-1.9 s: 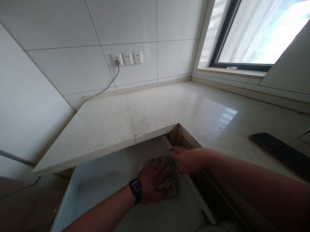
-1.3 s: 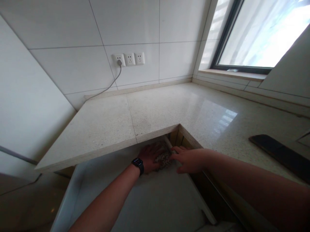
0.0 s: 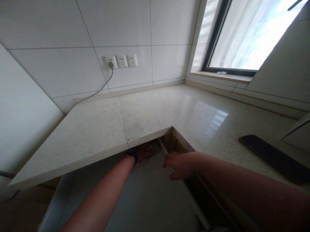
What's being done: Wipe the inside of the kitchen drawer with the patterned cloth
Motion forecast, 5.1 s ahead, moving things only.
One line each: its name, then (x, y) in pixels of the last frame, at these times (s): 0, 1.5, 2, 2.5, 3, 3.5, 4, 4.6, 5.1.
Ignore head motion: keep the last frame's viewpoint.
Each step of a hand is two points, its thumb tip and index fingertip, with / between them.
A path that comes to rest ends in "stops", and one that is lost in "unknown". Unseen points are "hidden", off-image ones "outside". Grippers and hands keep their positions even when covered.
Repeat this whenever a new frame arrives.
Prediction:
patterned cloth: (151, 149) (159, 155) (156, 145) (173, 183) (178, 182) (160, 143) (161, 143) (163, 155) (167, 170)
left hand: (152, 151)/(152, 141) (163, 158)/(163, 153) (157, 145)/(157, 146) (185, 202)/(174, 171) (186, 202)/(176, 168) (162, 149)/(160, 141) (165, 150)/(161, 143) (170, 166)/(165, 150) (175, 177)/(168, 156)
right hand: (172, 181)/(163, 168) (163, 158)/(160, 157) (162, 158)/(161, 157) (164, 159)/(160, 158) (165, 163)/(161, 162) (164, 160)/(162, 159) (164, 159)/(162, 158) (165, 160)/(164, 160) (164, 157)/(162, 157)

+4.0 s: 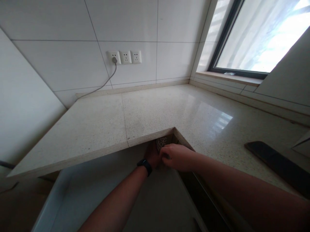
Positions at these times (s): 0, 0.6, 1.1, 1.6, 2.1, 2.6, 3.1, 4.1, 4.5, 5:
patterned cloth: (161, 143) (163, 156) (167, 171) (185, 210) (192, 207) (192, 205) (162, 153) (174, 160) (172, 156) (196, 211)
left hand: (165, 151)/(162, 143) (169, 168)/(166, 150) (174, 180)/(169, 157) outside/(190, 204) outside/(208, 218) (194, 225)/(202, 202) (167, 161)/(166, 148) (176, 168)/(180, 157) (177, 165)/(180, 153) outside/(200, 213)
right hand: (164, 160)/(162, 160) (165, 162)/(164, 162) (165, 159)/(162, 158) (165, 158)/(163, 158) (165, 159)/(163, 159) (165, 158)/(165, 159) (163, 151)/(162, 152) (170, 133)/(167, 139) (168, 135)/(166, 141) (166, 135)/(165, 142)

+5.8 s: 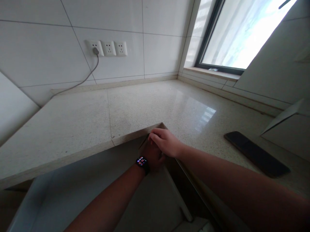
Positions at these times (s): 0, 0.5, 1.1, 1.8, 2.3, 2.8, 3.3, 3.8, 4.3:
patterned cloth: (159, 151) (175, 189) (160, 156) (162, 160) (163, 159) (162, 159) (162, 160) (162, 160) (163, 162)
left hand: (167, 156)/(168, 144) (193, 205)/(192, 203) (165, 159)/(168, 148) (169, 162)/(171, 149) (168, 162)/(171, 150) (169, 163)/(171, 148) (168, 163)/(170, 149) (169, 163)/(170, 148) (167, 168)/(171, 151)
right hand: (152, 136)/(150, 141) (150, 138)/(149, 144) (150, 140)/(149, 145) (149, 140)/(150, 145) (149, 141)/(149, 145) (149, 143)/(149, 146) (149, 146)/(148, 149) stops

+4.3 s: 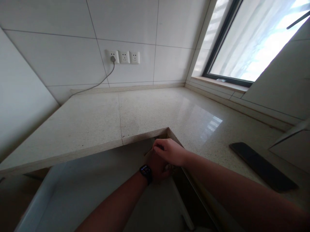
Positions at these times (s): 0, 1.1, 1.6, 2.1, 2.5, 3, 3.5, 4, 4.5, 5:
patterned cloth: (167, 166) (173, 180) (183, 199) (171, 172) stops
left hand: (171, 173)/(175, 156) (182, 194)/(181, 178) (188, 230)/(185, 203) (173, 179)/(179, 163) (174, 179)/(180, 161) stops
right hand: (155, 149)/(154, 151) (154, 149)/(154, 152) (155, 151)/(154, 152) (155, 152)/(155, 154) (154, 153)/(154, 154) (154, 154)/(154, 156) (154, 155)/(154, 156) (154, 156)/(153, 156) (154, 157)/(153, 158) (155, 158)/(153, 159)

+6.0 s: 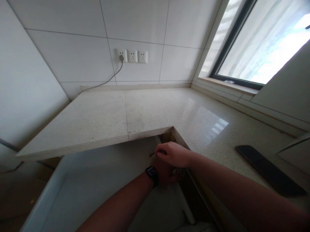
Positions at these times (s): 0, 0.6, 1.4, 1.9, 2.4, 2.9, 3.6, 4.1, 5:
patterned cloth: (175, 171) (175, 171) (180, 186) (180, 186) (180, 186) (179, 184) (168, 164) (163, 154) (171, 170)
left hand: (178, 178)/(181, 159) (179, 178)/(182, 159) (189, 209)/(186, 185) (188, 208)/(187, 185) (188, 206)/(186, 184) (182, 203)/(185, 182) unknown

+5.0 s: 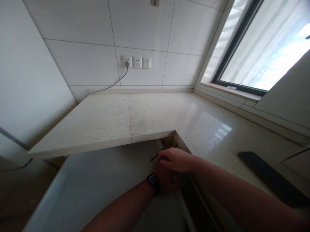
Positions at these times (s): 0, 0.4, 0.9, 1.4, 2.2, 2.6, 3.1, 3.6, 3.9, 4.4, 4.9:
patterned cloth: (172, 174) (172, 173) (162, 150) (160, 159) (164, 199) (166, 200) (137, 156) (158, 179) (153, 173) (138, 149) (149, 147)
left hand: (180, 185)/(183, 164) (175, 184)/(179, 164) (166, 167)/(168, 155) (167, 176)/(163, 154) outside/(169, 195) outside/(175, 210) (139, 166)/(144, 151) (160, 215)/(164, 179) (149, 200)/(158, 170) (144, 155)/(139, 142) (154, 145)/(155, 142)

